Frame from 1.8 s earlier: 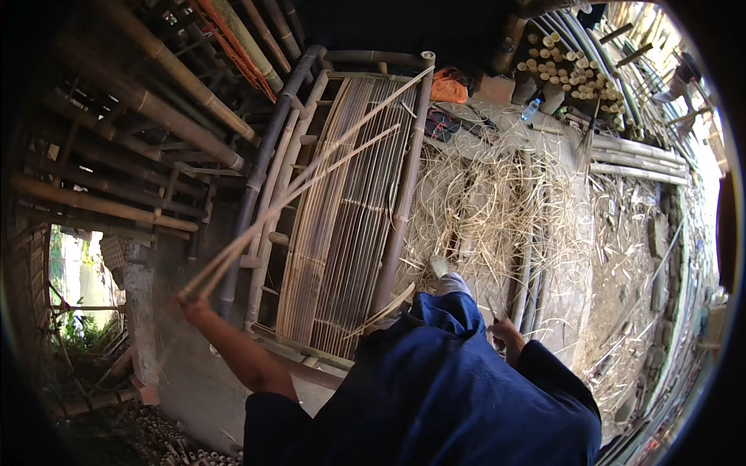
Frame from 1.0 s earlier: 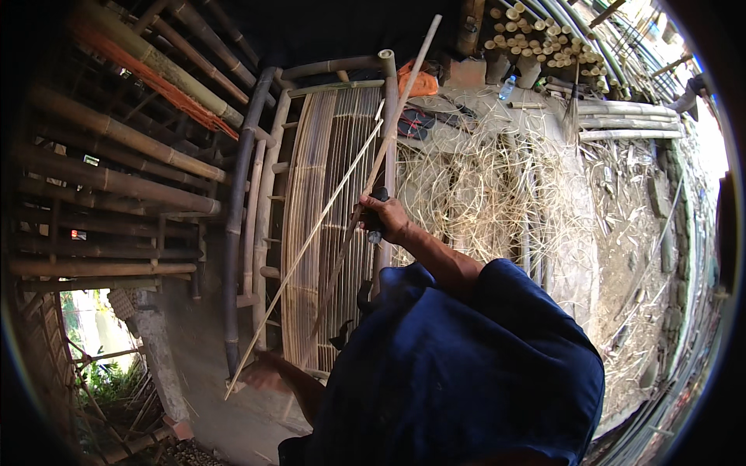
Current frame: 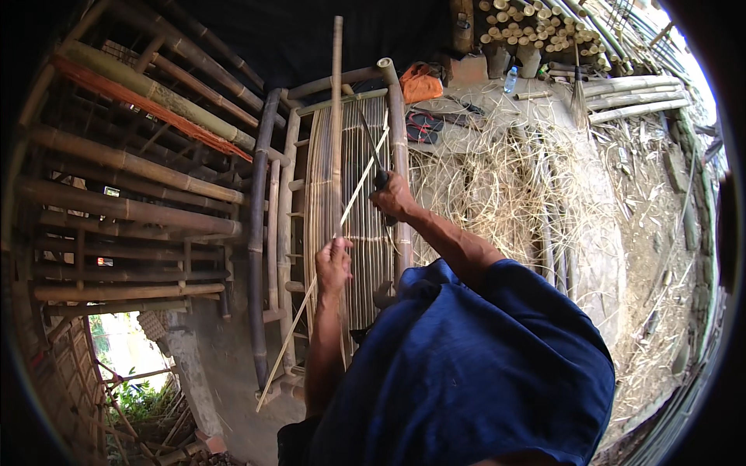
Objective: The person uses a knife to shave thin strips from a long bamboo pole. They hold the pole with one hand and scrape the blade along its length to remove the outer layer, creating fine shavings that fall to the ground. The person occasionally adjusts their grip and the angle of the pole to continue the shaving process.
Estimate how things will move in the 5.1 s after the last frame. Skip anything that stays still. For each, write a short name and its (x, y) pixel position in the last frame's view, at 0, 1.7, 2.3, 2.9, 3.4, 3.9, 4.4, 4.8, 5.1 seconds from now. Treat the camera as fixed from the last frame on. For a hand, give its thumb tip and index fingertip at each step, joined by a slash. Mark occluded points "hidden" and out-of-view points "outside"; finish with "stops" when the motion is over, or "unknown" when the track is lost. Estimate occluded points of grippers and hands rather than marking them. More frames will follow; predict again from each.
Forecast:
large knife with dark handle: (373, 154) (343, 177) (366, 94) outside (331, 205) (348, 124) (311, 153) (348, 18) outside
long flat bamboo strip with brown skin: (337, 198) (337, 173) (347, 169) (361, 149) (337, 172) (340, 163) (313, 146) (320, 140) (356, 122)
left hand: (339, 239)/(350, 247) (352, 255)/(345, 225) (349, 289)/(344, 259) (334, 338)/(340, 326) (359, 188)/(338, 167) (352, 237)/(330, 196) (333, 268)/(307, 228) (333, 316)/(310, 270) (337, 340)/(319, 301)
right hand: (373, 195)/(376, 190) (365, 181)/(386, 175) (387, 101)/(410, 110) outside/(466, 14) (360, 214)/(378, 198) (369, 145)/(387, 143) (341, 155)/(363, 140) (369, 28)/(386, 35) outside

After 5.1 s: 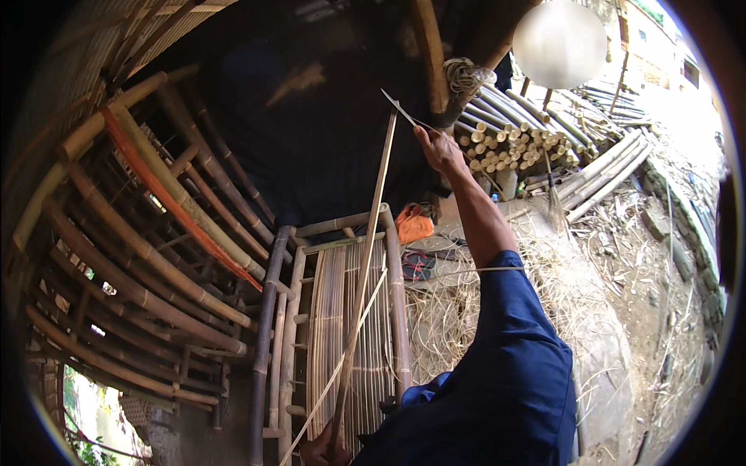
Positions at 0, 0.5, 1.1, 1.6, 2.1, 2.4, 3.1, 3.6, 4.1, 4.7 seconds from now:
large knife with dark handle: (407, 116) (450, 138) (355, 267) (330, 279) (350, 302) (325, 342) (386, 222) (415, 213) (366, 272) (392, 227)
long flat bamboo strip with brown skin: (365, 268) (313, 270) (333, 316) (327, 318) (342, 325) (322, 314) (358, 287) (388, 288) (366, 298) (363, 311)
left hand: (348, 442)/(331, 411) (319, 413)/(299, 389) (346, 363)/(328, 344) (330, 351)/(342, 337) (357, 352)/(349, 342) (341, 346)/(334, 335) (328, 418)/(328, 401) (330, 440)/(334, 437) (363, 354)/(371, 345) (340, 411)/(344, 404)
right hand: (413, 130)/(424, 145) (459, 149)/(462, 174) (338, 295)/(340, 302) (348, 295)/(368, 295) (363, 321)/(383, 322) (349, 345)/(363, 334) (391, 242)/(411, 249) (407, 220)/(401, 240) (376, 291)/(393, 288) (404, 239)/(425, 250)

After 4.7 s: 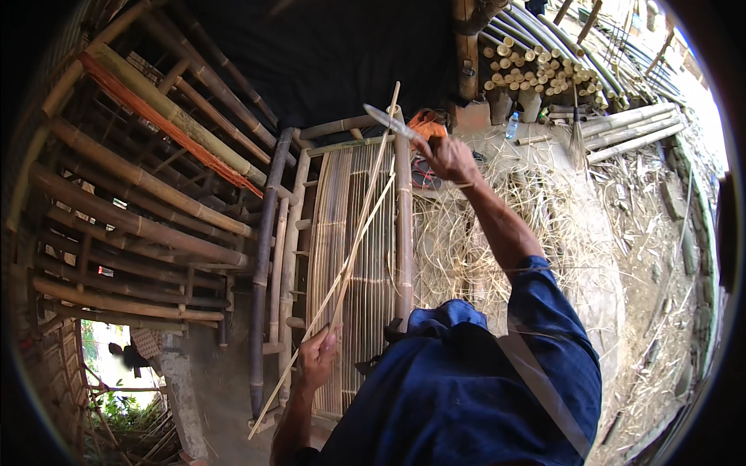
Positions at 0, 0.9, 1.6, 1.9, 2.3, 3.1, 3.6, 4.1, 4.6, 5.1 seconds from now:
large knife with dark handle: (400, 128) (395, 214) (361, 246) (350, 231) (398, 129) (355, 219) (400, 141) (491, 78) (457, 179) (399, 306)
long flat bamboo strip with brown skin: (362, 221) (387, 236) (352, 229) (349, 222) (373, 215) (363, 217) (374, 217) (394, 210) (351, 321) (371, 319)
left hand: (333, 335)/(338, 326) (350, 286)/(354, 288) (369, 270)/(362, 258) (363, 260)/(355, 246) (352, 333)/(351, 307) (357, 262)/(358, 248) (348, 315)/(350, 301) (335, 384)/(336, 371) (364, 398)/(360, 405) (380, 329)/(376, 318)
right hand: (413, 143)/(436, 157) (387, 234)/(386, 240) (382, 256)/(398, 251) (372, 240)/(390, 241) (417, 143)/(431, 165) (371, 231)/(391, 218) (418, 155)/(434, 172) (496, 92)/(501, 111) (516, 317)/(518, 329) (421, 320)/(436, 326)

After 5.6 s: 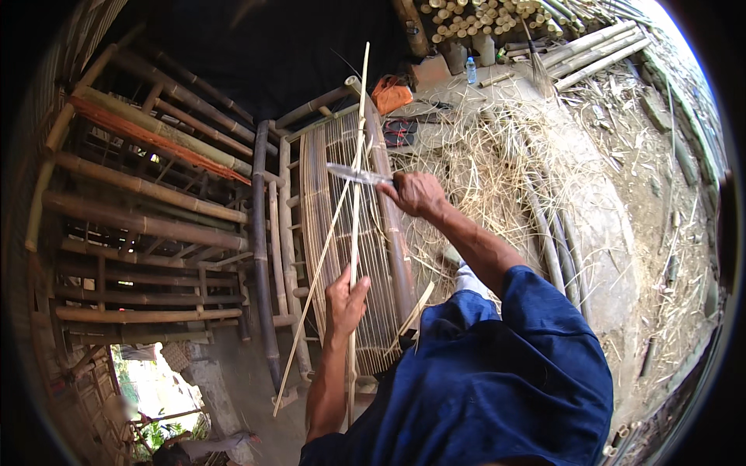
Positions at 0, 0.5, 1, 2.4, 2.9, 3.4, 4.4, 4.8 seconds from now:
large knife with dark handle: (366, 177) (394, 97) (431, 9) (426, 21) (391, 130) (436, 73) (337, 180) (330, 277)
long flat bamboo strip with brown skin: (356, 221) (375, 141) (392, 131) (389, 91) (370, 126) (354, 178) (336, 247) (326, 265)
left hand: (369, 277)/(360, 258) (358, 272)/(353, 248) (338, 286)/(337, 277) (322, 212)/(320, 193) (355, 225)/(344, 212) (329, 340)/(318, 321) (340, 317)/(348, 312) (334, 292)/(344, 291)
right hand: (381, 183)/(404, 188) (394, 111)/(414, 117) (433, 11)/(450, 27) (436, 29)/(449, 41) (405, 121)/(422, 126) (443, 90)/(456, 110) (332, 205)/(348, 215) (347, 284)/(369, 265)

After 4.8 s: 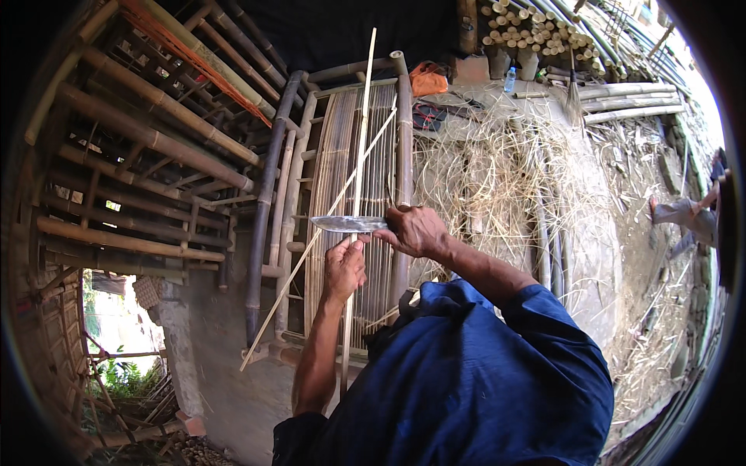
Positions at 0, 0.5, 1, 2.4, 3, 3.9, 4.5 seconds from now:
large knife with dark handle: (356, 224) (372, 196) (416, 117) (472, 147) (409, 163) (470, 74) (367, 233)
long flat bamboo strip with brown skin: (356, 210) (363, 196) (381, 193) (385, 215) (386, 207) (427, 205) (352, 222)
left hand: (359, 239)/(367, 241) (359, 267)/(370, 268) (350, 309)/(357, 309) (364, 305)/(367, 303) (384, 255)/(379, 233) (325, 370)/(335, 364) (365, 248)/(363, 244)
right hand: (374, 233)/(396, 221) (387, 205)/(407, 197) (416, 140)/(435, 145) (476, 146)/(484, 165) (412, 184)/(430, 194) (502, 77)/(518, 93) (389, 236)/(409, 232)

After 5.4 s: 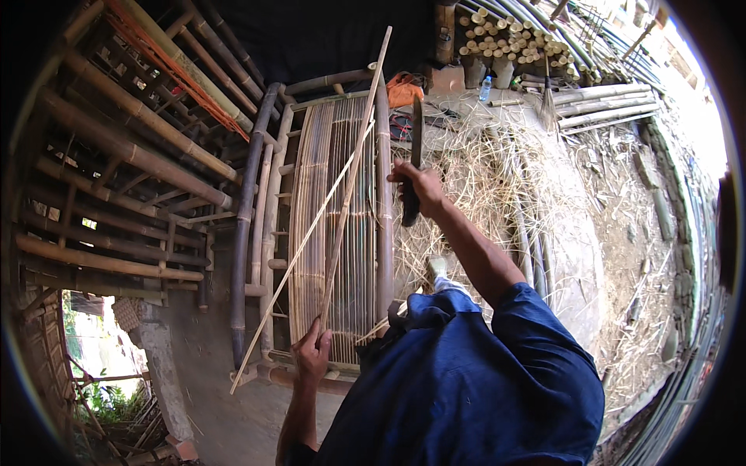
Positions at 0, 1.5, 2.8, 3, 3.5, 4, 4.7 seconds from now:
large knife with dark handle: (416, 151) (388, 207) (356, 102) (353, 155) (348, 262) (345, 185) (310, 146)
long flat bamboo strip with brown skin: (347, 198) (369, 228) (369, 208) (302, 303) (338, 159) (343, 168) (306, 169)
left hand: (327, 333)/(318, 320) (355, 215)/(330, 192) (383, 141)/(384, 158) (332, 225)/(336, 232) (346, 125)/(340, 124) (301, 191)/(284, 191) (305, 241)/(310, 251)
right hand: (398, 161)/(395, 174) (360, 228)/(365, 236) (408, 85)/(414, 83) (525, 76)/(529, 86) (336, 292)/(339, 291) (335, 166)/(339, 181) (304, 156)/(307, 161)

